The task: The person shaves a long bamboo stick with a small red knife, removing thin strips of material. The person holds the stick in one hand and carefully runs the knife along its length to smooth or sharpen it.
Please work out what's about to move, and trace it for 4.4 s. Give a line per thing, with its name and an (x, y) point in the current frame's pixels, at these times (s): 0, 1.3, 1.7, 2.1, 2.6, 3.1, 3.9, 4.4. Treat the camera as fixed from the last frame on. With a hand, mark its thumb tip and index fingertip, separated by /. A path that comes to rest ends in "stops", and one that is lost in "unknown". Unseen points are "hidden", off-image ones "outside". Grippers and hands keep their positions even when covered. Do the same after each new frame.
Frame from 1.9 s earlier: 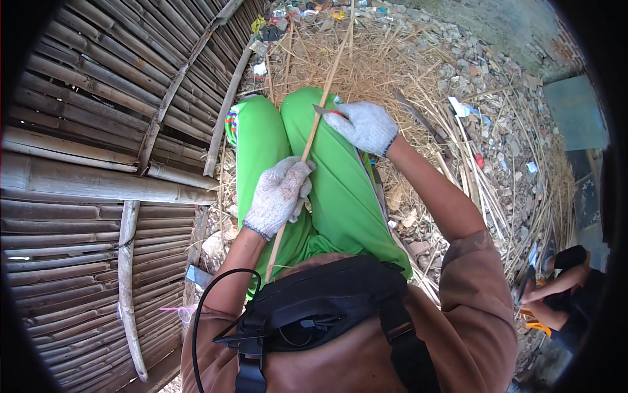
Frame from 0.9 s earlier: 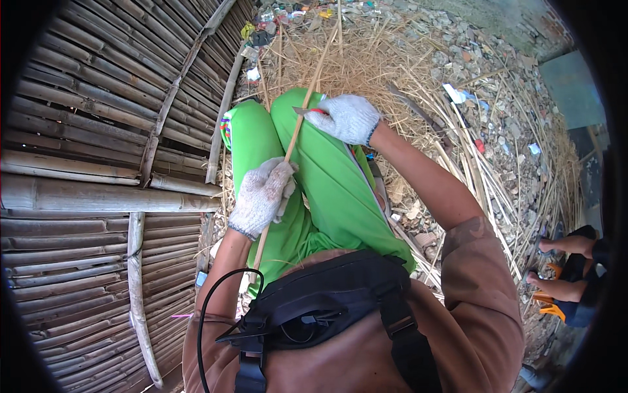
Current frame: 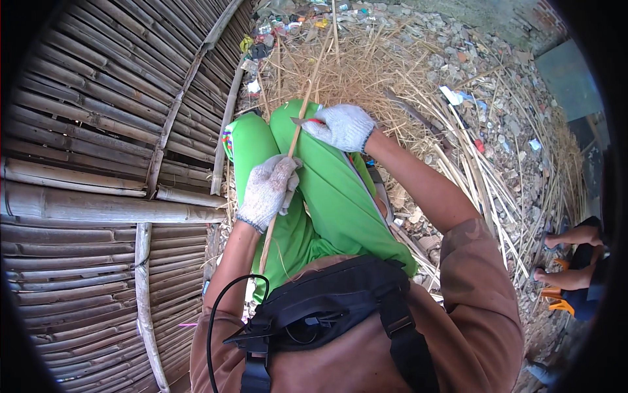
long bamboo stick: (292, 148) (293, 155) (287, 175) (297, 157) (286, 177) (287, 170) (291, 151) (280, 171)
small red knife: (308, 122) (312, 119) (325, 108) (313, 122) (312, 119) (310, 121) (314, 118) (308, 119)
left hand: (291, 161)/(300, 169) (290, 172)/(295, 178) (276, 208)/(281, 210) (295, 173)/(303, 179) (277, 203)/(285, 209) (285, 181)/(292, 186) (289, 162)/(295, 170) (273, 192)/(280, 200)
right hand: (304, 128)/(322, 129) (308, 126)/(321, 129) (315, 115)/(328, 119) (306, 128)/(320, 129) stops

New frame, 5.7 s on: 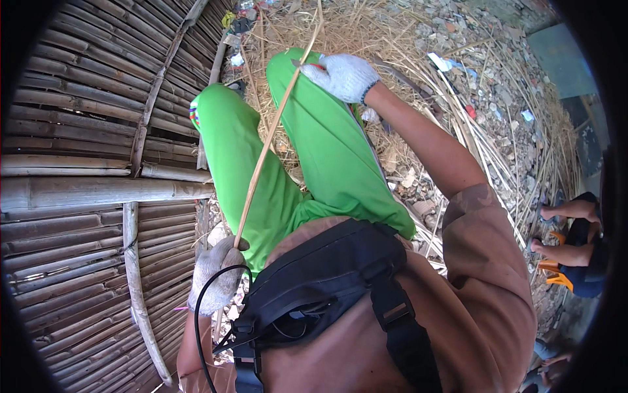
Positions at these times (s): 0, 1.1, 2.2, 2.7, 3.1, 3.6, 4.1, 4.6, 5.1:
long bamboo stick: (264, 155) (257, 154) (277, 100) (272, 119) (260, 136) (247, 158) (238, 192) (237, 190) (257, 118)
small red knife: (308, 66) (408, 9) (296, 82) (292, 86) (291, 83) (285, 84) (287, 79) (286, 80) (282, 82)
left hand: (239, 247)/(242, 249) (238, 282)/(233, 265) (266, 135)/(276, 139) (271, 139)/(267, 127) (253, 174)/(250, 156) (224, 238)/(224, 218) (215, 303)/(206, 282) (215, 296)/(211, 284) (254, 131)/(261, 142)
right hand: (302, 72)/(328, 80) (394, 5)/(409, 16) (292, 88)/(307, 88) (283, 93)/(309, 93) (283, 90)/(311, 95) (278, 90)/(307, 95) stops

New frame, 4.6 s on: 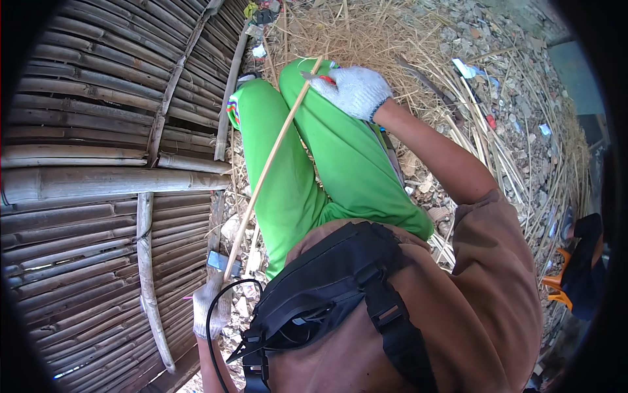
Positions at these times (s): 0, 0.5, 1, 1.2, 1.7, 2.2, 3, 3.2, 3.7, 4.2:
long bamboo stick: (260, 184) (288, 116) (280, 138) (274, 155) (272, 179) (287, 119) (274, 183) (275, 153) (275, 151) (272, 175)
left hand: (229, 289)/(227, 276) (285, 128)/(290, 140) (268, 181)/(268, 179) (251, 220)/(251, 216) (249, 259)/(255, 258) (292, 121)/(292, 138) (251, 263)/(254, 262) (272, 175)/(274, 187) (270, 173)/(271, 181) (248, 261)/(249, 262)

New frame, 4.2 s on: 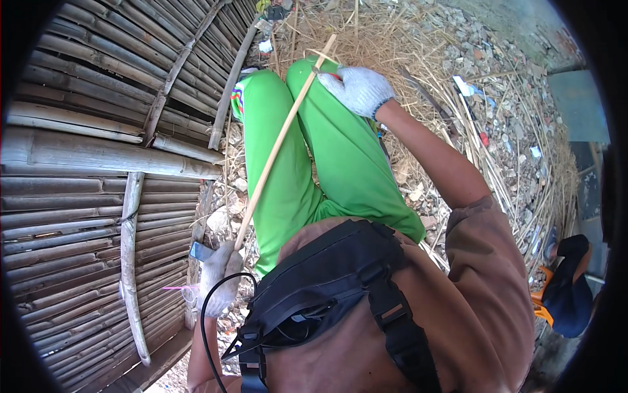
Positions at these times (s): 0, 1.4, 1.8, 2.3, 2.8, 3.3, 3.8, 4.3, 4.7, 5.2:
long bamboo stick: (268, 168) (259, 174) (278, 146) (296, 105) (274, 152) (272, 165) (293, 102) (277, 139) (266, 167) (259, 171)
left hand: (237, 254)/(238, 255) (226, 275)/(223, 269) (267, 184)/(268, 200) (297, 116)/(295, 131) (248, 224)/(253, 234) (247, 253)/(243, 241) (301, 108)/(298, 120) (263, 175)/(268, 180) (230, 273)/(233, 269) (224, 276)/(227, 274)

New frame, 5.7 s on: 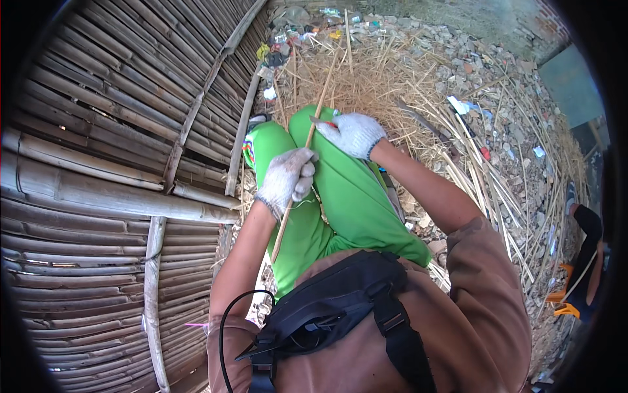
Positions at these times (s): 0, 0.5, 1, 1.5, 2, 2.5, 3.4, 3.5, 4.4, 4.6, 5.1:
long bamboo stick: (306, 149) (298, 174) (279, 205) (297, 165) (292, 175) (284, 205) (300, 162) (301, 167) (297, 192) (300, 158) (292, 170)
left hand: (307, 152)/(313, 162) (297, 189)/(300, 201) (249, 305)/(252, 304) (299, 168)/(302, 180) (284, 203)/(288, 212) (255, 298)/(256, 300) (292, 180)/(301, 190) (291, 187)/(299, 196) (288, 223)/(300, 228) (298, 165)/(305, 174) (289, 184)/(292, 197)

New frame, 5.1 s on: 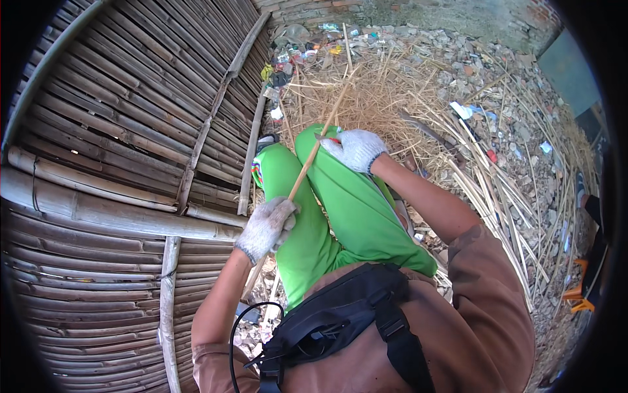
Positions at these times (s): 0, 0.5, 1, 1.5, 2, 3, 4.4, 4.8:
long bamboo stick: (294, 190) (289, 230) (304, 166) (297, 186) (288, 222) (295, 186) (294, 196) (290, 222)
left hand: (291, 204)/(296, 216) (263, 304)/(272, 312) (306, 172)/(310, 182) (294, 198)/(298, 205) (263, 297)/(269, 302) (292, 204)/(297, 212) (284, 224)/(288, 232) (261, 299)/(270, 303)

